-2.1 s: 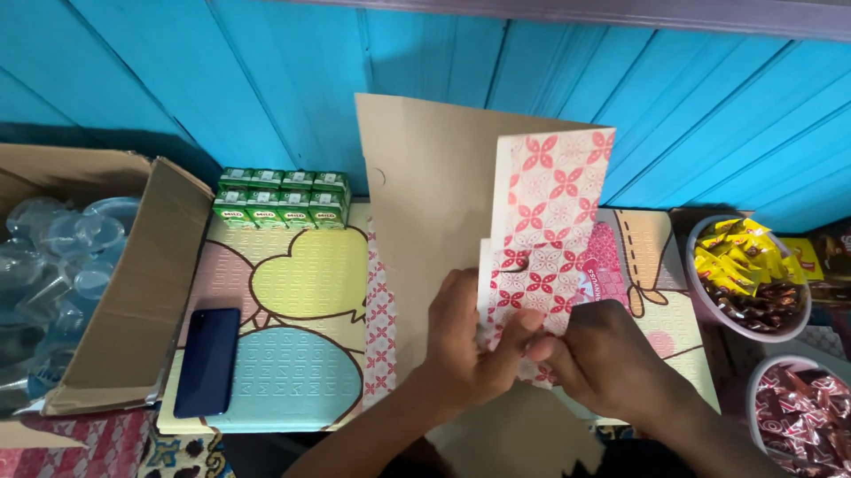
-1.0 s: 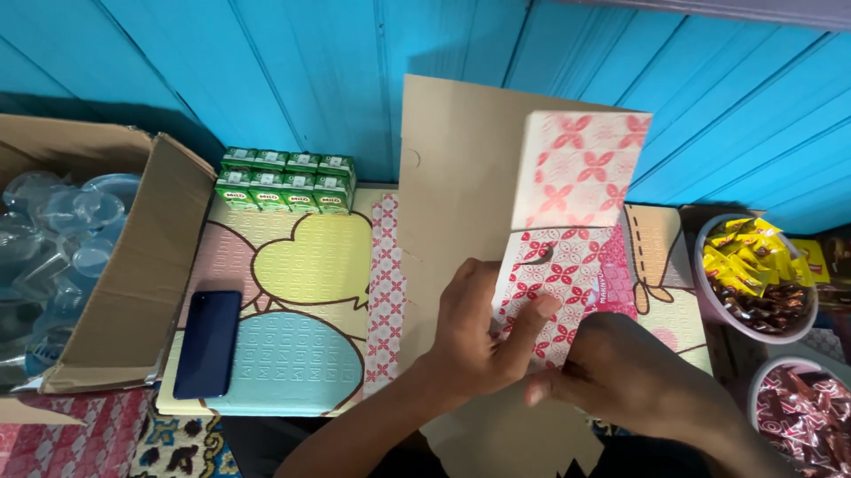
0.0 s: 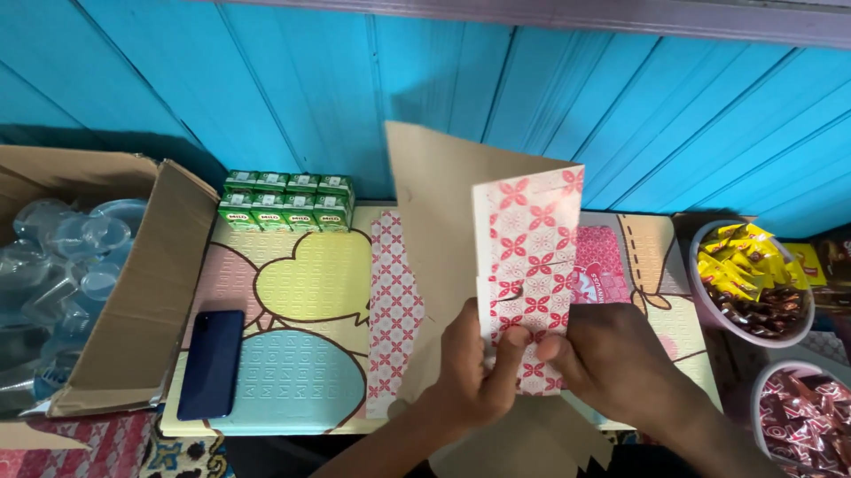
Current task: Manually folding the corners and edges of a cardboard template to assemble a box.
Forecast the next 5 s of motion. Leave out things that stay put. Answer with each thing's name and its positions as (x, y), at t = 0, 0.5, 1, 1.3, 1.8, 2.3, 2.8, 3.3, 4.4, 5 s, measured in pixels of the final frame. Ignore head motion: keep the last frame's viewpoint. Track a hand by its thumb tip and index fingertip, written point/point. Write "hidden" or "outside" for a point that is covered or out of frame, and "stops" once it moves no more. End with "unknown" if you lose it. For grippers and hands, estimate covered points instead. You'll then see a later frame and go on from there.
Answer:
cardboard box template with red floral pattern: (479, 292) (485, 303) (478, 324) (480, 323) (497, 325) (508, 319) (488, 302) (495, 319) (489, 307) (487, 308)
left hand: (520, 334)/(514, 321) (539, 351)/(533, 326) (540, 332)/(547, 315) (542, 332)/(549, 326) (561, 336)/(557, 339) (473, 383)/(463, 338) (467, 441)/(451, 397) (439, 435)/(439, 395) (460, 370)/(433, 321) (452, 368)/(429, 318)
right hand: (543, 350)/(567, 356) (569, 325)/(598, 346) (570, 334)/(584, 349) (571, 325)/(596, 344) (607, 305)/(580, 238) (639, 229)/(639, 217) (630, 264)/(633, 269) (659, 325)/(646, 335) (535, 278)/(545, 236) (564, 363)/(561, 323)

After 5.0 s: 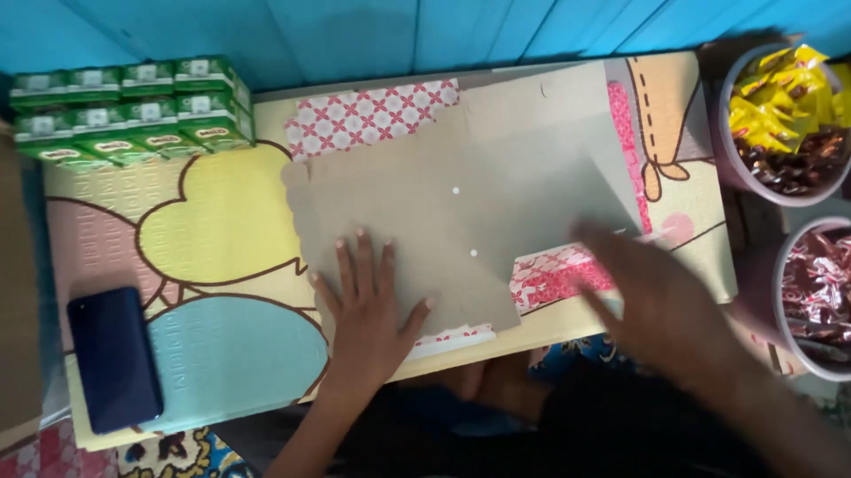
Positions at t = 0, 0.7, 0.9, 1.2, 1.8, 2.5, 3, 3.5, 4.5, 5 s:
left hand: (432, 300)/(392, 242) (482, 275)/(480, 209) (482, 273)/(481, 208) (482, 271)/(481, 207) (481, 268)/(479, 204) (481, 267)/(478, 205) (483, 266)/(479, 204) (483, 268)/(479, 205) (471, 247)/(453, 188) (471, 246)/(454, 190)
right hand: (574, 277)/(569, 230) (524, 346)/(493, 313) (520, 341)/(490, 309) (500, 329)/(484, 306) (468, 343)/(478, 302) (453, 353)/(468, 308) (466, 343)/(479, 301) (498, 314)/(490, 297) (454, 355)/(474, 304) (455, 351)/(474, 305)

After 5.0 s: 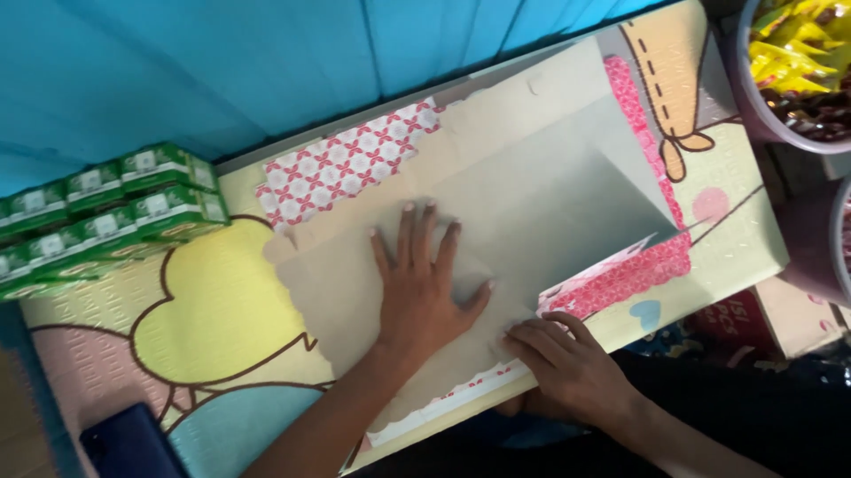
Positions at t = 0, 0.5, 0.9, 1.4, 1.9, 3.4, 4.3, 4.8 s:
left hand: (489, 281)/(458, 226) (478, 269)/(457, 245) (472, 272)/(478, 285) (475, 272)/(471, 266) (472, 270)/(470, 264) (473, 274)/(469, 267) (471, 272)/(467, 269) (485, 284)/(468, 259)
right hand: (495, 394)/(506, 343) (514, 367)/(519, 333) (534, 344)/(519, 329) (524, 341)/(510, 331) (529, 335)/(509, 331) (542, 339)/(520, 337) (549, 327)/(519, 324) (529, 328)/(512, 335)

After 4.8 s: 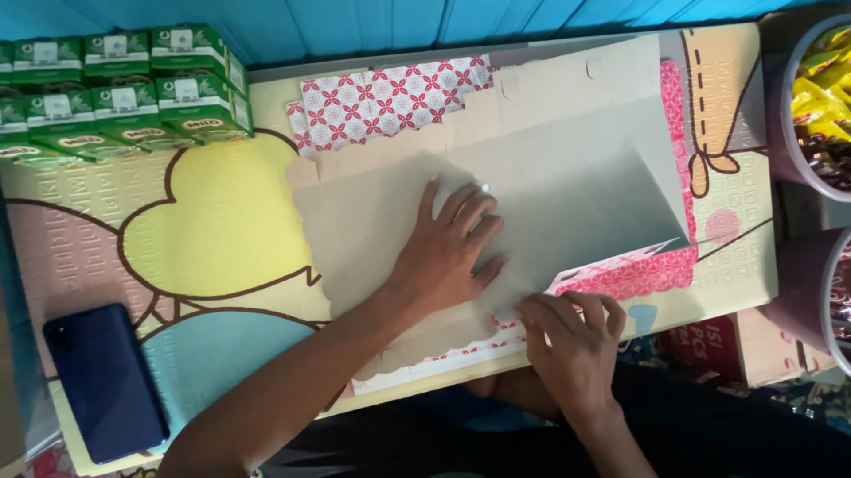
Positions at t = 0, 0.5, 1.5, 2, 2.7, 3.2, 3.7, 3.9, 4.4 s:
right hand: (536, 307)/(518, 310) (512, 317)/(498, 320) (524, 310)/(506, 311) (546, 322)/(519, 311) (551, 309)/(524, 303) (560, 319)/(527, 303) (559, 319)/(524, 306) (551, 310)/(520, 302) (528, 311)/(511, 313)

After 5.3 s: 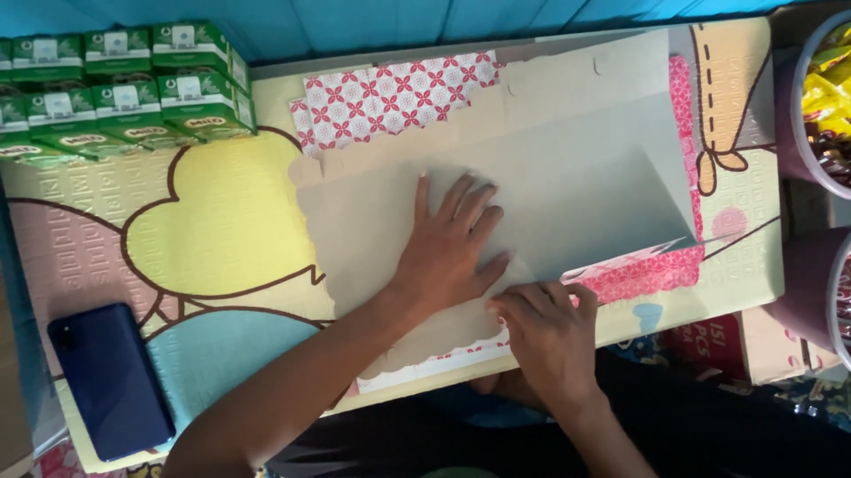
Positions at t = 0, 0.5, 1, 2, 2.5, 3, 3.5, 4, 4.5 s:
left hand: (507, 253)/(494, 216) (508, 252)/(494, 216) (514, 272)/(508, 236) (527, 315)/(516, 266) (516, 279)/(503, 261) (510, 274)/(483, 275) (510, 275)/(487, 272) stops
right hand: (510, 303)/(497, 313) (517, 302)/(516, 303) (525, 294)/(538, 284) (489, 358)/(531, 311) (495, 355)/(531, 303) (495, 346)/(532, 294) (494, 349)/(523, 297) (490, 350)/(514, 304) (481, 354)/(502, 309)

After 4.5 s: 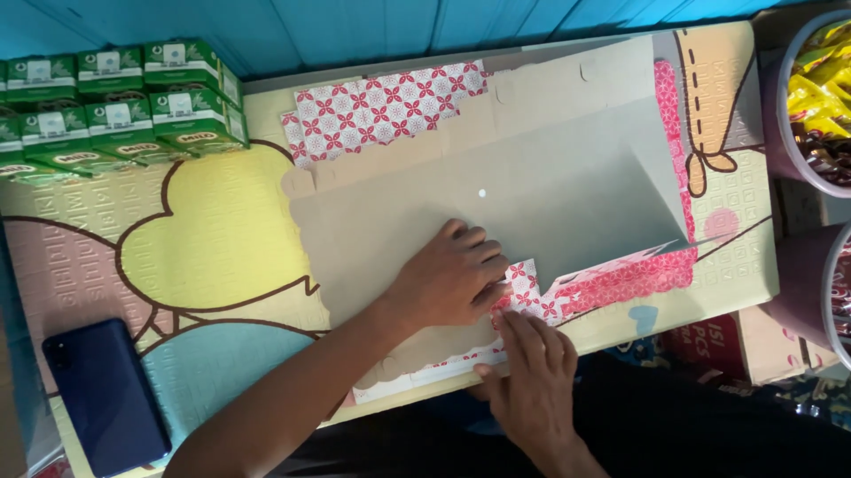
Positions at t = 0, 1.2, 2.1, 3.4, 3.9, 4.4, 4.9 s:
cardboard box template with red floral pattern: (491, 220) (491, 220) (489, 225) (500, 229) stops
left hand: (505, 281)/(486, 278) (506, 281)/(484, 278) (516, 273)/(496, 264) (160, 358)/(62, 383) (459, 377)/(442, 339) (511, 339)/(487, 276) (511, 340)/(488, 277)
right hand: (479, 362)/(498, 316) (496, 348)/(517, 303) (496, 347)/(519, 306) (525, 403)/(547, 357) (520, 398)/(555, 348) (528, 365)/(535, 318) (510, 355)/(527, 301)

